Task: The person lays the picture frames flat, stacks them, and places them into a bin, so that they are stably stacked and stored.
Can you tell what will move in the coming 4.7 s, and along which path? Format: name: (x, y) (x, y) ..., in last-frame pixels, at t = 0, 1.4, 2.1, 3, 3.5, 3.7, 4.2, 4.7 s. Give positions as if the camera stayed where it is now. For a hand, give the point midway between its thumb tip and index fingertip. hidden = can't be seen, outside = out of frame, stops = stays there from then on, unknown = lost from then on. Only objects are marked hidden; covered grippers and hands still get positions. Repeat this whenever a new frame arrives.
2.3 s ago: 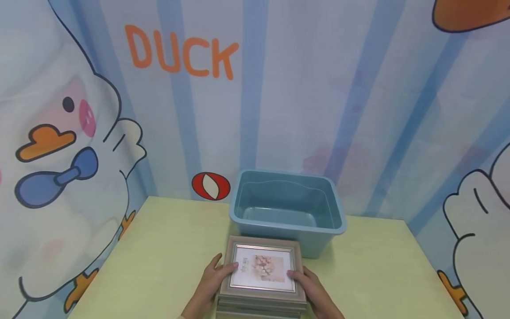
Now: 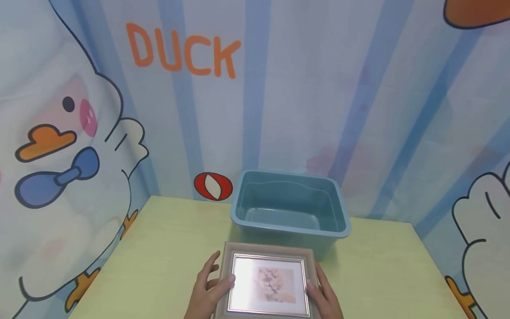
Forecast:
stack of picture frames: (268, 287) (288, 250) (293, 197) (294, 189) (290, 199) (288, 202) (288, 205) hidden
left hand: (227, 253) (245, 204) (250, 161) (263, 158) (262, 171) (261, 173) (260, 179) unknown
right hand: (306, 262) (330, 209) (332, 164) (320, 162) (309, 174) (311, 179) (305, 185) unknown

